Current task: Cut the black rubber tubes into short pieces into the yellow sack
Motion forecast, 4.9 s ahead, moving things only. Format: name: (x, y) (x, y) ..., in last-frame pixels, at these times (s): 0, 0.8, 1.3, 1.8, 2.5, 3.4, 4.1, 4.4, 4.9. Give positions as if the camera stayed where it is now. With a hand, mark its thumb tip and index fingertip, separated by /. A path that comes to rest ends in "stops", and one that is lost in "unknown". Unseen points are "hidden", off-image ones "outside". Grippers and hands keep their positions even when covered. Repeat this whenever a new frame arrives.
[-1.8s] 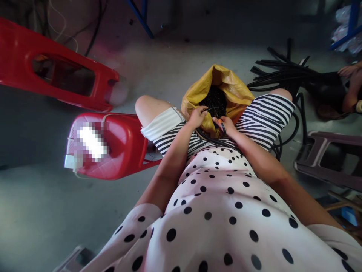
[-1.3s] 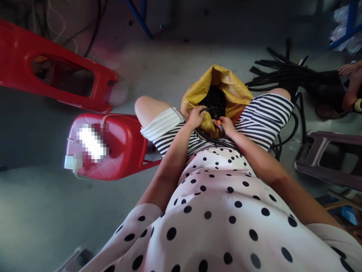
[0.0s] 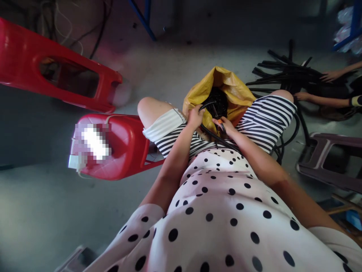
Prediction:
orange-handled scissors: (219, 121) (220, 121) (221, 121) (227, 114) (218, 120) (220, 123) (224, 116) (219, 120) (220, 121)
left hand: (203, 110)/(204, 105) (206, 115)/(211, 109) (207, 119)/(213, 113) (214, 124)/(218, 120) (203, 109)/(204, 107) (206, 114)/(208, 111) (198, 102)/(199, 104) (205, 107)/(204, 106) (206, 114)/(210, 111)

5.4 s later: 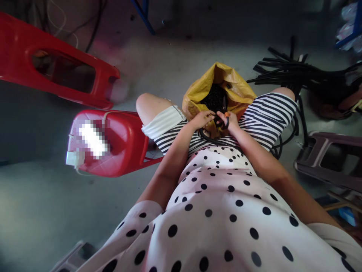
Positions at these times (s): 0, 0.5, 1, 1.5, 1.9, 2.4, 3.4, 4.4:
orange-handled scissors: (226, 113) (219, 117) (219, 117) (220, 118) (220, 118) hidden (218, 121) (225, 114)
bunch of black rubber tubes: (205, 136) (207, 128) (207, 132) (207, 134) (207, 133) (207, 132) (207, 133) (206, 130)
left hand: (213, 117)/(216, 116) (201, 106)/(202, 102) (204, 109)/(206, 105) (206, 114)/(211, 109) (206, 113)/(210, 109) (205, 110)/(207, 106) (207, 113)/(209, 111) (208, 104)/(206, 107)

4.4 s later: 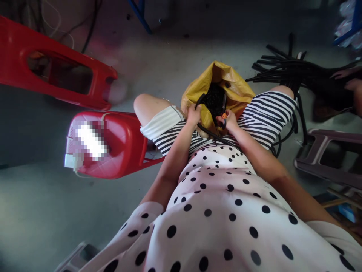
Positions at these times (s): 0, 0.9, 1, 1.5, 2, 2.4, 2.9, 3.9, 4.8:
orange-handled scissors: (224, 113) (219, 119) (219, 119) (219, 121) (225, 111) (221, 114) (218, 117) (232, 109) (217, 116)
left hand: (207, 104)/(205, 106) (207, 110)/(209, 109) (206, 110)/(209, 109) (207, 109)/(207, 108) (216, 120)/(216, 120) (202, 103)/(201, 104) (206, 110)/(209, 106) (209, 112)/(208, 112) (202, 107)/(203, 104)
right hand: (213, 115)/(222, 114) (208, 117)/(219, 122) (209, 118)/(219, 122) (210, 120)/(220, 123) (214, 112)/(223, 114) (211, 113)/(220, 116) (209, 116)/(217, 120) (221, 104)/(228, 109) (209, 116)/(217, 119)

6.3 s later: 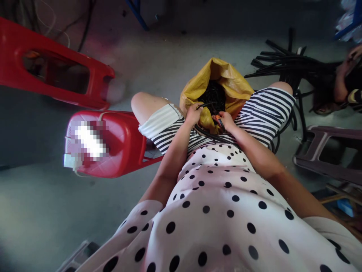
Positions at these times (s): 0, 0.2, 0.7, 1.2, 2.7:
orange-handled scissors: (217, 116) (218, 116) (218, 116) (227, 107) (206, 118)
left hand: (202, 108)/(205, 105) (203, 109)/(206, 106) (204, 110)/(208, 107) (196, 101)/(196, 103) (212, 111)/(208, 112)
right hand: (209, 115)/(219, 120) (209, 115)/(219, 119) (209, 112)/(220, 118) (214, 106)/(225, 109) (208, 119)/(209, 118)

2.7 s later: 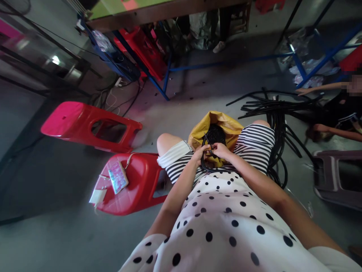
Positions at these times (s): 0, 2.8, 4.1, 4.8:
orange-handled scissors: (208, 151) (212, 157) (215, 162) (218, 162)
bunch of black rubber tubes: (205, 165) (219, 164) (220, 165) (223, 166)
left hand: (212, 145)/(209, 146) (216, 149)/(215, 150) (217, 154)/(216, 154) (220, 152)/(220, 152)

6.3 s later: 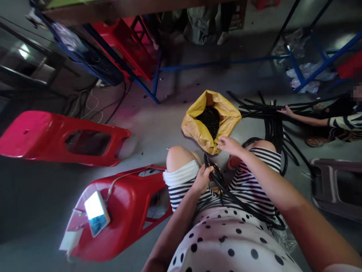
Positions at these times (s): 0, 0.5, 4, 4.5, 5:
yellow woven sack: (210, 121) (207, 116) outside outside outside
orange-handled scissors: (215, 173) (205, 137) outside outside outside
bunch of black rubber tubes: (223, 189) (206, 146) outside outside outside
left hand: (214, 165)/(214, 164) (204, 133)/(205, 134) outside unknown
right hand: (217, 147)/(218, 143) (221, 115)/(223, 117) outside unknown

